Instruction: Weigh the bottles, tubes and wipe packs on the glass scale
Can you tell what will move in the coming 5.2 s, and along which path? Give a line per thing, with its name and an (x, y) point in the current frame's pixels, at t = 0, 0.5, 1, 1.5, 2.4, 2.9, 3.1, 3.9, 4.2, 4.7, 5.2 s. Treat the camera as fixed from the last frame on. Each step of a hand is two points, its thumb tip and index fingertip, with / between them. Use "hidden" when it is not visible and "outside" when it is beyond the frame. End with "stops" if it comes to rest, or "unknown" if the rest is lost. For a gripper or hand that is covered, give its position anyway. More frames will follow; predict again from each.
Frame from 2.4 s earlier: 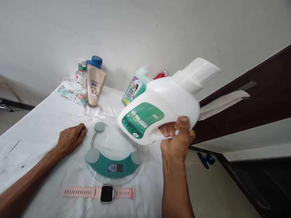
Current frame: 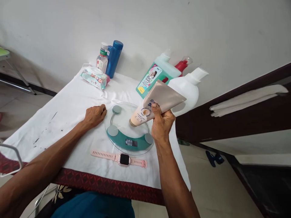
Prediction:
beige Rejoice tube: (157, 103) (158, 104) (158, 104) (158, 104) (178, 106) (183, 113) (182, 113) (180, 110) stops
pack of wet wipes: (95, 78) (95, 78) (95, 78) (95, 78) (95, 78) (95, 78) (95, 78) (95, 78) (95, 78) (99, 81) (135, 118)
right hand: (153, 103)/(151, 105) (171, 127)/(159, 126) (168, 126)/(156, 128) (168, 128)/(155, 129) (162, 109)/(161, 111) (177, 114)/(177, 116) (176, 113)/(176, 115) (141, 86)/(155, 78) (93, 83)/(103, 74) (101, 87)/(106, 78) (133, 123)/(146, 115)

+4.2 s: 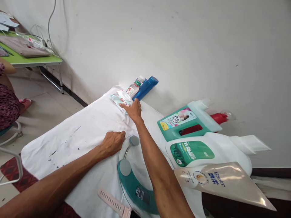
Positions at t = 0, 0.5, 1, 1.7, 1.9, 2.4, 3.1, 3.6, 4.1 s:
pack of wet wipes: (122, 101) (126, 105) (155, 161) (155, 163) (155, 163) (155, 163) (151, 157) outside outside
right hand: (120, 106)/(132, 100) (127, 112)/(135, 105) (156, 173)/(173, 168) (189, 200)/(174, 198) (189, 201)/(174, 199) (188, 200)/(174, 199) (149, 164)/(169, 152) outside (188, 211)/outside

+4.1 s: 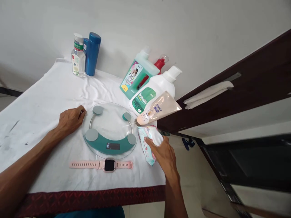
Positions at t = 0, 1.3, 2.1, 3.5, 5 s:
pack of wet wipes: (151, 142) hidden (145, 142) stops
blue shampoo bottle: (92, 54) (94, 62) (128, 105) (134, 104) (127, 82)
right hand: (146, 136)/(157, 136) (87, 42)/(97, 44) (125, 90)/(136, 87) (143, 149)/(140, 166) (128, 72)/(139, 71)

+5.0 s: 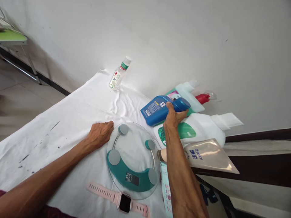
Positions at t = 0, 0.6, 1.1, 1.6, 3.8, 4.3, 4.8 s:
clear bottle with white cap and green band: (119, 73) (119, 73) (119, 76) (164, 119) (157, 138) (157, 138) (196, 141)
right hand: (168, 101)/(180, 103) (126, 77)/(145, 68) (114, 70)/(122, 71) (148, 115)/(156, 114) unknown

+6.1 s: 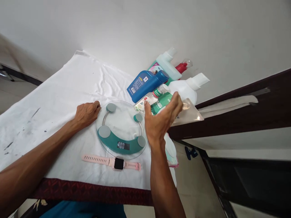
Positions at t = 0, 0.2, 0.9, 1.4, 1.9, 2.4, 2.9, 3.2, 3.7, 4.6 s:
pack of wet wipes: (171, 151) (171, 151) (169, 155) (129, 120) (132, 121) (132, 121) (132, 121) (132, 121) (131, 122) (93, 54)
right hand: (148, 99)/(174, 89) (167, 129)/(190, 124) (164, 155)/(173, 144) (129, 118)/(139, 109) (165, 139)/(152, 146) (162, 137)/(150, 144) (162, 138)/(150, 145) (162, 139)/(150, 145) (126, 121)/(137, 110) (91, 57)/(98, 48)

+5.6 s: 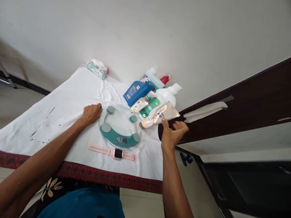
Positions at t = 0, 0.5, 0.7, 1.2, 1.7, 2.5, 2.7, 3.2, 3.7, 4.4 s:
beige Rejoice tube: (161, 115) (163, 115) (173, 110) (145, 103) (149, 102) (149, 102) (149, 102) (149, 102) (148, 102) (144, 79)
right hand: (162, 119)/(176, 120) (156, 117)/(157, 118) (163, 113)/(164, 113) (134, 111)/(135, 112) (164, 126)/(153, 125) (152, 124)/(146, 126) (152, 124)/(146, 126) (147, 116)/(148, 113) (141, 109)/(145, 107) (134, 81)/(138, 82)

